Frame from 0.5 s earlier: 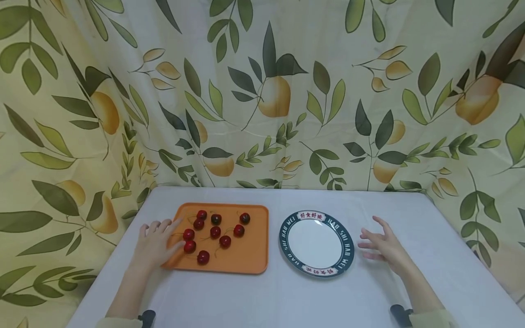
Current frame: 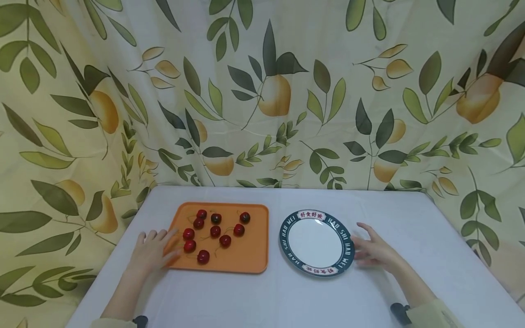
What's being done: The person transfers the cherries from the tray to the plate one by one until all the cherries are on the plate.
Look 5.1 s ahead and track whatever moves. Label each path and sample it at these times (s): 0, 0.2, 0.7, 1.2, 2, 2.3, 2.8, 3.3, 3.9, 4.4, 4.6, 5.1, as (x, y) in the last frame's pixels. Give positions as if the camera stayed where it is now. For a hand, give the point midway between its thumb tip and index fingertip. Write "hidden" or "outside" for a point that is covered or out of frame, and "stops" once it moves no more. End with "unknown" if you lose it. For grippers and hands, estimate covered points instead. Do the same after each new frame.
bright red cherry: (189, 247) (189, 247) (189, 247) (189, 247) (191, 246) (190, 244) (208, 223) (250, 212) (290, 210) (314, 220) (322, 224) (326, 224)
left hand: (188, 240) (188, 242) (186, 246) (182, 247) (186, 247) (188, 243) (208, 225) (248, 214) (291, 209) (315, 217) (323, 220) (326, 220)

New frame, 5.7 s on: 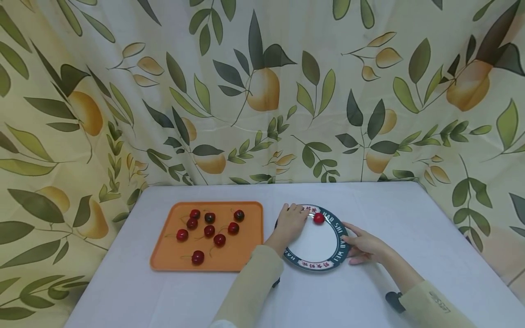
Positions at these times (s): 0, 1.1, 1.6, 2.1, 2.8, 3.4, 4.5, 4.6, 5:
dark red cherry: (198, 258) (198, 258) (198, 258) (198, 258) (198, 258) (198, 258) (212, 242) (219, 236) (250, 218)
left hand: (318, 214) (285, 216) (243, 224) (206, 237) (197, 252) (198, 259) (215, 244) (221, 241) (251, 221)

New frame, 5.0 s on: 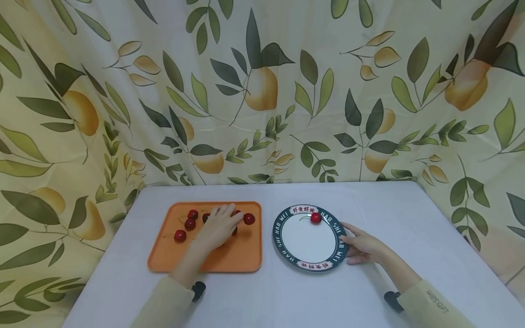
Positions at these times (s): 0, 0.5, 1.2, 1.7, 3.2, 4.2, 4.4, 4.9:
dark red cherry: (249, 219) (284, 212) (303, 221) stops
left hand: (249, 221) (287, 213) (307, 220) (306, 221) (259, 219) (222, 241) stops

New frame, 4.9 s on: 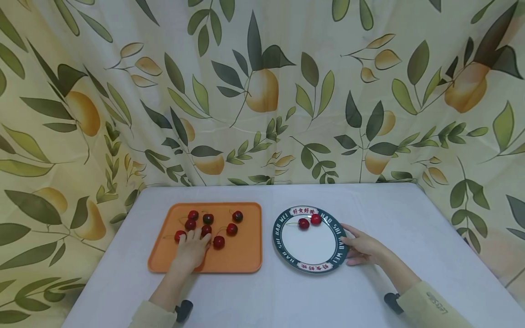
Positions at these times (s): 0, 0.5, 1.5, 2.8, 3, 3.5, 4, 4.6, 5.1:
dark red cherry: (219, 242) (222, 238) (285, 218) (325, 229) stops
left hand: (220, 241) (224, 236) (285, 218) (328, 226) (328, 226) (323, 222) (290, 221) (215, 214) (181, 225)

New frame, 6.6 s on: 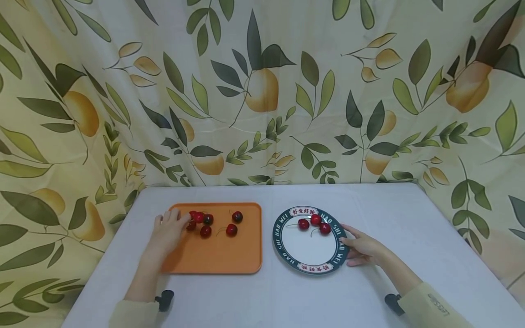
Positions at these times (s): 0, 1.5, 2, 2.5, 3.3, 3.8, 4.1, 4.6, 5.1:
red cherry: (199, 217) (322, 235) (330, 240) stops
left hand: (199, 223) (319, 234) (326, 242) (324, 236) (253, 221) (208, 224) (202, 228) (192, 225) (191, 229)

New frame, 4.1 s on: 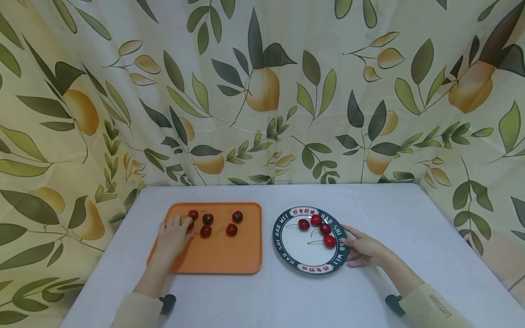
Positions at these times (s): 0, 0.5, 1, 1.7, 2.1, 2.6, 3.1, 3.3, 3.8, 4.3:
dark red cherry: (190, 226) (190, 226) (186, 223) (216, 208) (263, 209) (299, 223) (310, 235) stops
left hand: (202, 228) (192, 224) (191, 229) (217, 215) (261, 215) (297, 226) (306, 238) (306, 238) (303, 234) (282, 221)

